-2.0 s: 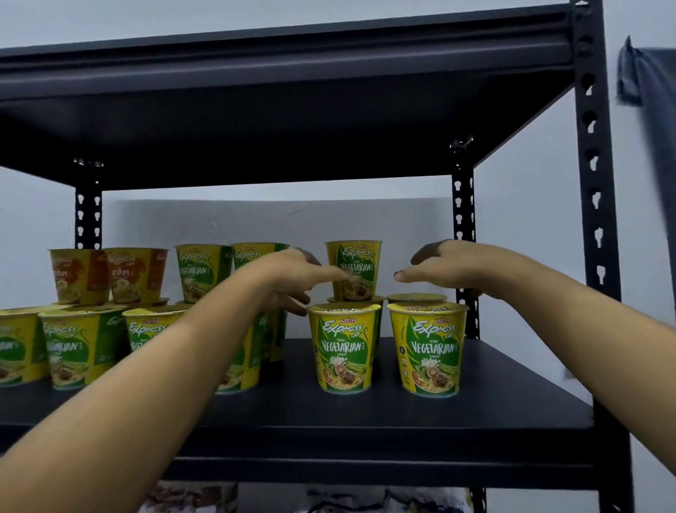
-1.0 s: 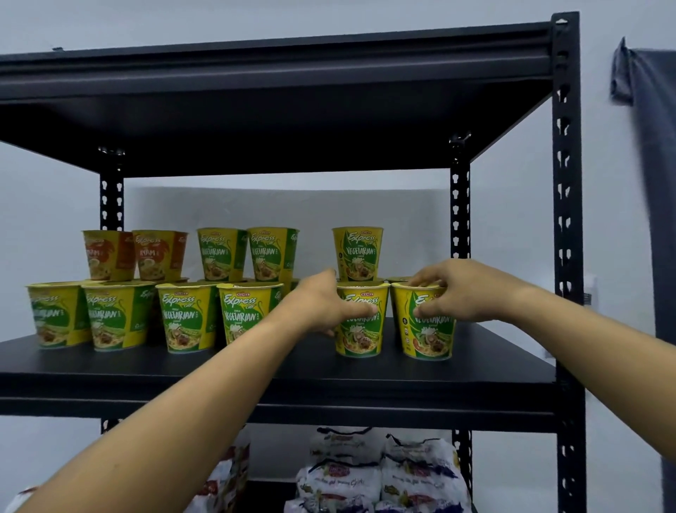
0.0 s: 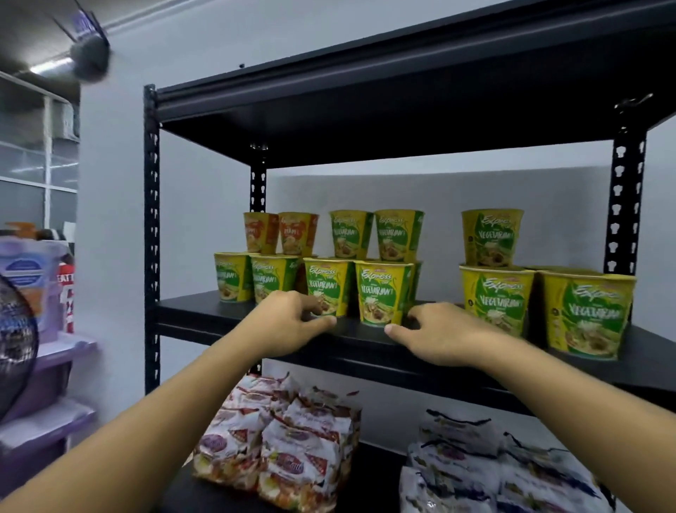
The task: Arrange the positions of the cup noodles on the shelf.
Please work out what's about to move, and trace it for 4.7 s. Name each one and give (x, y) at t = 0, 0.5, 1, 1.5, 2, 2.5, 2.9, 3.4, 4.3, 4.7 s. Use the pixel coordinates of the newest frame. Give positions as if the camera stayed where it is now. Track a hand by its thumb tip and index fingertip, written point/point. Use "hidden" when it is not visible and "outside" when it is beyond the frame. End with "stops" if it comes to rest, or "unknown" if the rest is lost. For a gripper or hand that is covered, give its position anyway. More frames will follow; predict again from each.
left hand: (338, 316)/(322, 320) (324, 317)/(319, 321) (328, 274)/(319, 242) (337, 273)/(325, 255) (326, 226)/(315, 219) (347, 250)/(331, 243) (348, 256)/(337, 252) (354, 255)/(343, 255) (335, 280)/(313, 249) (335, 296)/(317, 269)
right hand: (382, 324)/(409, 335) (376, 327)/(400, 311) (353, 280)/(393, 234) (366, 281)/(395, 244) (373, 236)/(402, 222) (374, 257)/(409, 257) (374, 262)/(392, 263) (378, 259)/(403, 264) (354, 300)/(385, 275) (369, 299)/(396, 282)

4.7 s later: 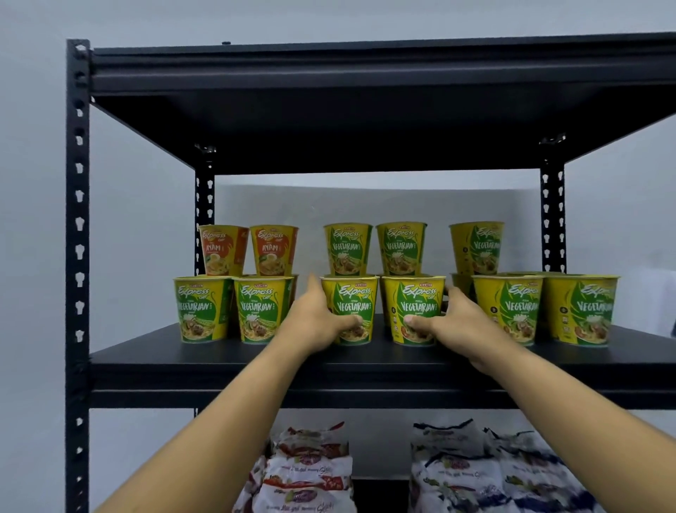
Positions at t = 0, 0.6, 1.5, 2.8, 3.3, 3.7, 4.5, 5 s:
left hand: (362, 318)/(330, 289) (360, 322)/(336, 329) (311, 346)/(303, 351) (203, 298)/(188, 260) (187, 276)/(173, 242) (213, 248)/(197, 234) (233, 272)/(218, 276) (228, 265)/(213, 269)
right hand: (403, 317)/(425, 296) (412, 317)/(438, 333) (350, 349)/(344, 348) (240, 294)/(262, 258) (230, 272)/(264, 247) (252, 261)/(286, 255) (248, 279)/(273, 274) (249, 265)/(269, 268)

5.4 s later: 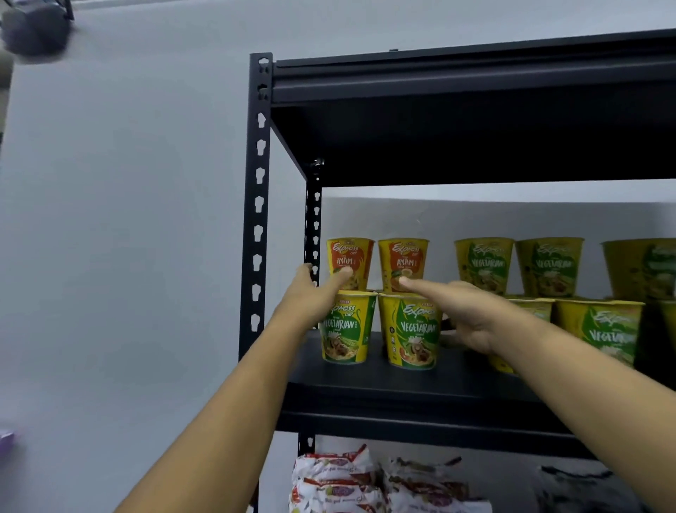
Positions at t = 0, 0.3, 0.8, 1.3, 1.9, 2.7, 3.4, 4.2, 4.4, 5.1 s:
green vegetarian noodle cup: (348, 328) (347, 327) (347, 327) (345, 326) (343, 326) (320, 322) stops
green vegetarian noodle cup: (412, 330) (412, 330) (411, 330) (409, 331) (409, 329) (446, 332) stops
green vegetarian noodle cup: (525, 323) (525, 323) (525, 323) (525, 323) (525, 323) (525, 323) (525, 323) (485, 333) (476, 332) (458, 333)
green vegetarian noodle cup: (599, 330) (599, 330) (599, 330) (599, 330) (599, 330) (599, 330) (599, 330) (584, 338) (580, 338) (564, 339)
left hand: (355, 264)/(315, 262) (368, 293)/(330, 281) (360, 348)/(336, 310) (357, 347)/(336, 312) (353, 344)/(334, 324) (517, 380)/(497, 388) (540, 373)/(522, 377) (538, 357)/(501, 318) (532, 355)/(497, 317) (544, 358)/(501, 323)
right hand: (393, 283)/(423, 291) (394, 347)/(420, 313) (401, 358)/(419, 321) (397, 354)/(419, 326) (397, 353)/(416, 333) (556, 381)/(547, 383) (652, 389)/(660, 388) (613, 366)/(618, 336) (612, 366)/(619, 335) (611, 362)/(612, 337)

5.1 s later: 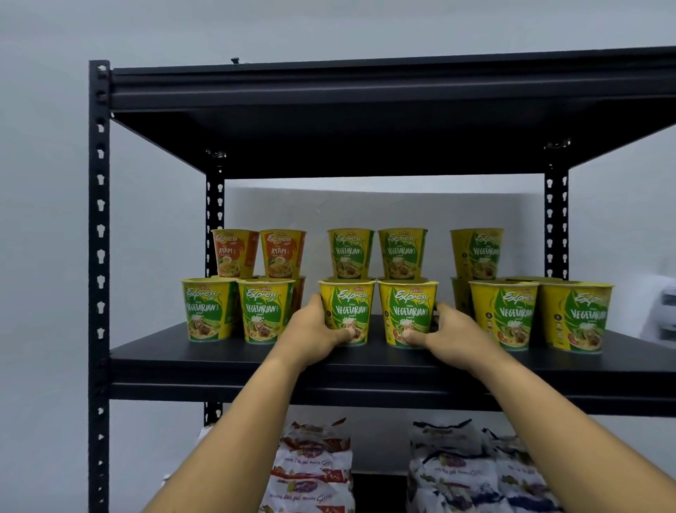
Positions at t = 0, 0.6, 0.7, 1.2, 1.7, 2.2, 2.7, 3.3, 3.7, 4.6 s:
green vegetarian noodle cup: (348, 312) (348, 331) stops
left hand: (357, 330)/(335, 303) (356, 244)/(334, 211) (358, 230)/(342, 202) (362, 240)/(359, 227) (362, 238)/(356, 235) (390, 224)/(388, 203) (475, 245)/(469, 223) (497, 246)/(489, 225) (493, 248)/(487, 236) (543, 288)/(506, 244)
right hand: (403, 332)/(416, 312) (400, 237)/(408, 211) (396, 230)/(400, 206) (394, 235)/(394, 218) (396, 236)/(403, 221) (429, 226)/(429, 209) (531, 248)/(528, 240) (542, 271)/(530, 267) (538, 277)/(539, 294) (576, 307)/(586, 261)

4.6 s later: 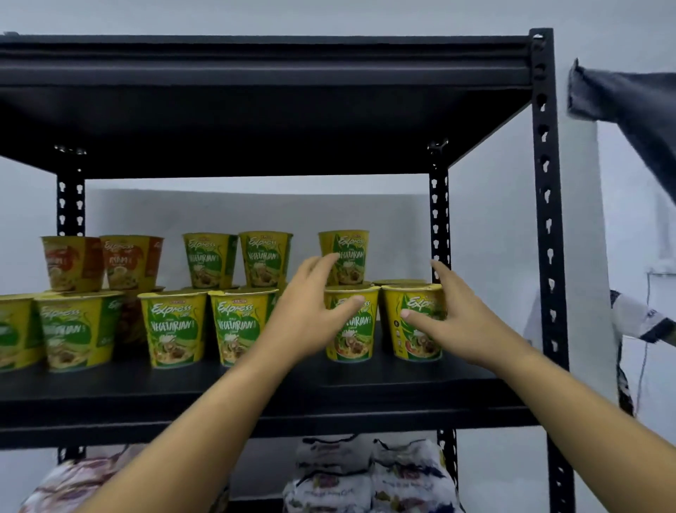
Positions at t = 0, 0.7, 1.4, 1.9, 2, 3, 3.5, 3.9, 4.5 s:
left hand: (364, 294)/(338, 247) (363, 330)/(309, 276) (227, 369)/(233, 361) (138, 388)/(152, 375) (130, 382)/(143, 376) (171, 348)/(166, 321) (167, 354)/(162, 327) (169, 348)/(170, 331) (151, 346)/(144, 327)
right hand: (401, 313)/(423, 262) (407, 339)/(431, 294) (251, 371)/(263, 365) (212, 351)/(260, 345) (213, 343)/(274, 326) (221, 347)/(255, 317) (217, 348)/(251, 319) (221, 346)/(255, 322) (211, 333)/(223, 328)

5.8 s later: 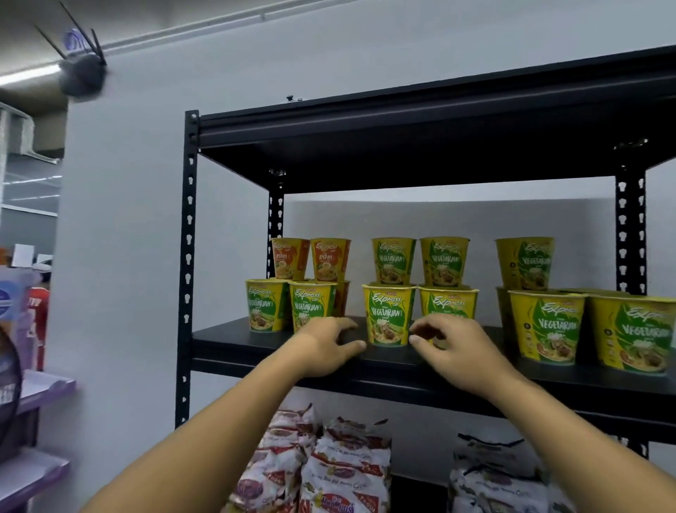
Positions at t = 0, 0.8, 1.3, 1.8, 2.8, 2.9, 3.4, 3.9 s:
left hand: (364, 341)/(355, 320) (252, 331)/(252, 337) (255, 317)/(248, 290) (269, 317)/(252, 289) (272, 319)/(254, 295) (271, 317)/(252, 296) (285, 335)/(282, 331) (401, 351)/(386, 361)
right hand: (409, 338)/(408, 333) (302, 336)/(322, 335) (295, 328)/(339, 301) (288, 316)/(340, 288) (298, 314)/(323, 318) (298, 314)/(323, 320) (310, 338)/(330, 332) (446, 352)/(462, 356)

